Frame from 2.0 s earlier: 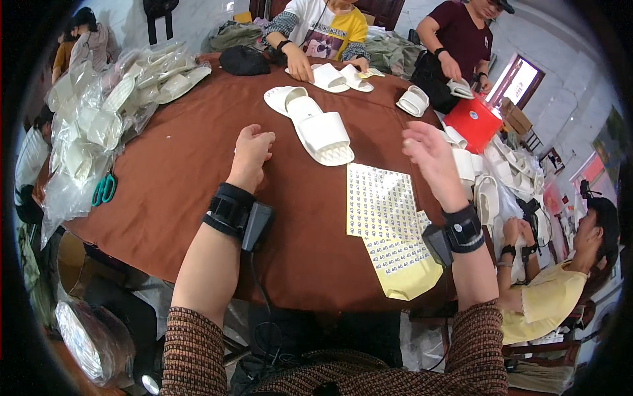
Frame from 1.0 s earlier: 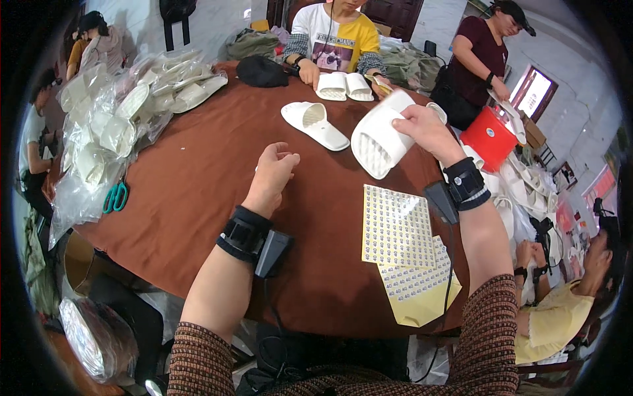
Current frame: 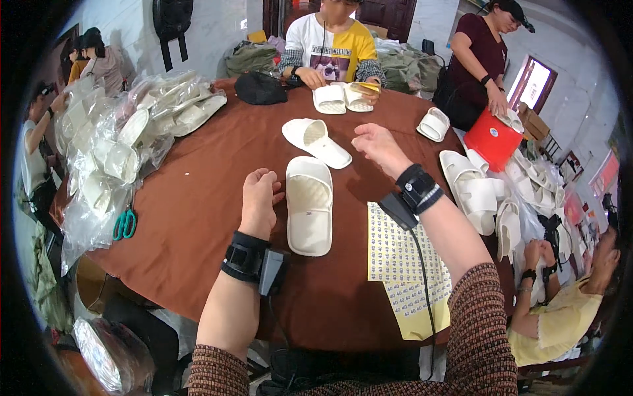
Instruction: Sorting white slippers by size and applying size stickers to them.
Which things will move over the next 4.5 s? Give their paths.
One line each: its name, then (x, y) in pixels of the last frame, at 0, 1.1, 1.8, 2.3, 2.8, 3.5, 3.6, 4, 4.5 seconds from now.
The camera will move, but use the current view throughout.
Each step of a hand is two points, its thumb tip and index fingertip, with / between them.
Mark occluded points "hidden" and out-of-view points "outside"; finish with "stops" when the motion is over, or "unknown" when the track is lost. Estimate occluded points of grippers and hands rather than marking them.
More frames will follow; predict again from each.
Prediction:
white slipper: (310, 205) (310, 205) (320, 217) (347, 202) (409, 242) (412, 244) (423, 231) (412, 229) (391, 254)
white slipper: (316, 143) (332, 125) (272, 148) (283, 146) (322, 166) (339, 245) (331, 244) (327, 240) (327, 240)
small size 38 sticker: (310, 212) (310, 212) (310, 212) (345, 208) (417, 257) (419, 252) (428, 238) (409, 246) (384, 256)
left hand: (271, 172)/(268, 169) (285, 162)/(286, 164) (280, 169)/(279, 148) (287, 173)/(288, 146) (314, 191)/(319, 169) (328, 258)/(334, 239) (320, 256)/(326, 236) (319, 246)/(310, 204) (361, 288)/(366, 266)
right hand: (353, 141)/(355, 133) (347, 133)/(342, 134) (323, 179)/(328, 152) (353, 171)/(348, 155) (422, 219)/(419, 196) (425, 217)/(430, 197) (440, 207)/(446, 190) (434, 210)/(437, 187) (404, 238)/(398, 227)

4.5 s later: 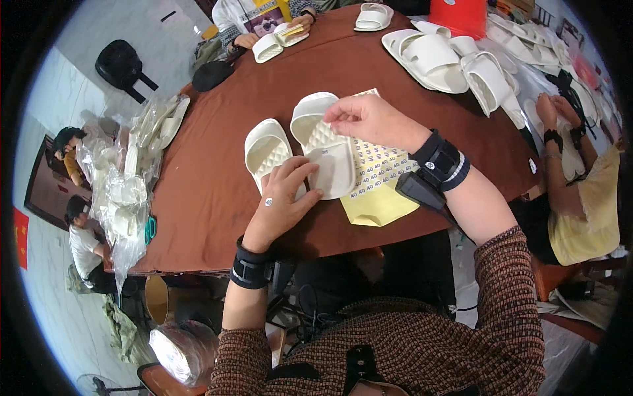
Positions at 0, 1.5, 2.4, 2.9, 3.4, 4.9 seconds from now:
small size 38 sticker: (325, 151) hidden (330, 151) (327, 152) (326, 151) (352, 153)
left hand: (315, 191)/(312, 168) (336, 191)/(334, 169) (324, 195)/(326, 174) (324, 193)/(327, 174) unknown
right hand: (336, 126)/(328, 119) (346, 149)/(332, 140) (339, 147)/(322, 139) (338, 147)/(318, 136) (332, 144)/(317, 137) (356, 148)/(341, 141)

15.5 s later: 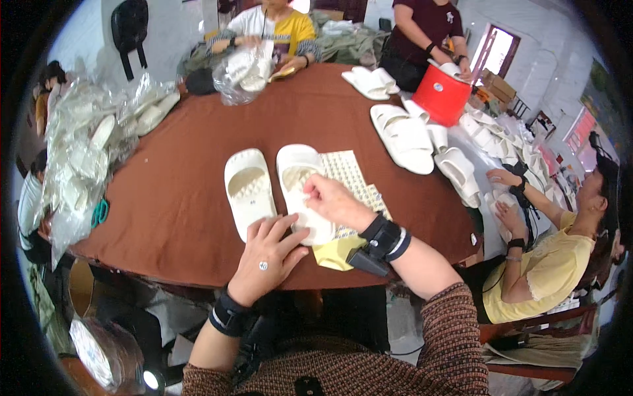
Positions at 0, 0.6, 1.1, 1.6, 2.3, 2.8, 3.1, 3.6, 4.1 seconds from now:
right hand: (307, 200)/(309, 191) (304, 196)/(307, 188) (305, 193)/(307, 187) (304, 199)/(302, 196) (302, 201)/(302, 199) (302, 200)/(303, 198) (304, 201)/(302, 198) (301, 200)/(303, 200) (303, 211)/(304, 209)

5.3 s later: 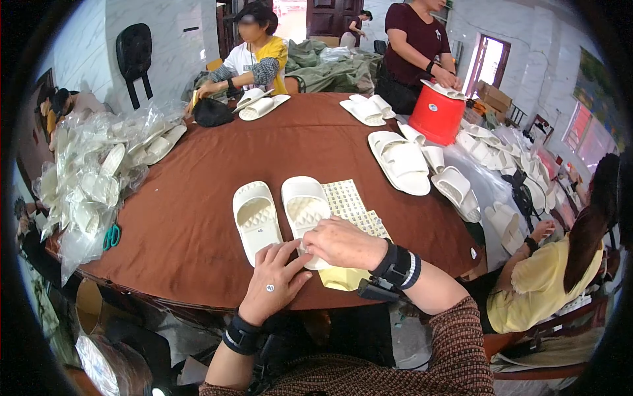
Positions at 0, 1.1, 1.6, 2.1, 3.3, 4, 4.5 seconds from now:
white slipper: (307, 217) (309, 223) (310, 225) (322, 215) (316, 206) (329, 221) (324, 226)
white slipper: (257, 221) (257, 221) (257, 221) (256, 224) (271, 222) (290, 241) (284, 241)
small size 38 sticker: hidden (311, 235) (309, 237) (325, 223) (325, 221) (337, 233) (328, 236)
left hand: (307, 275)/(309, 256) (305, 278)/(309, 257) (284, 270)/(285, 248) (240, 224)/(231, 210) (260, 227)/(253, 193) (269, 242)/(255, 213) (266, 246)/(252, 217)
right hand: (311, 248)/(315, 246) (315, 218)/(304, 193) (321, 204)/(311, 190) (335, 190)/(326, 176) (339, 183)/(329, 164) (339, 205)/(323, 185) (339, 205)/(325, 179)

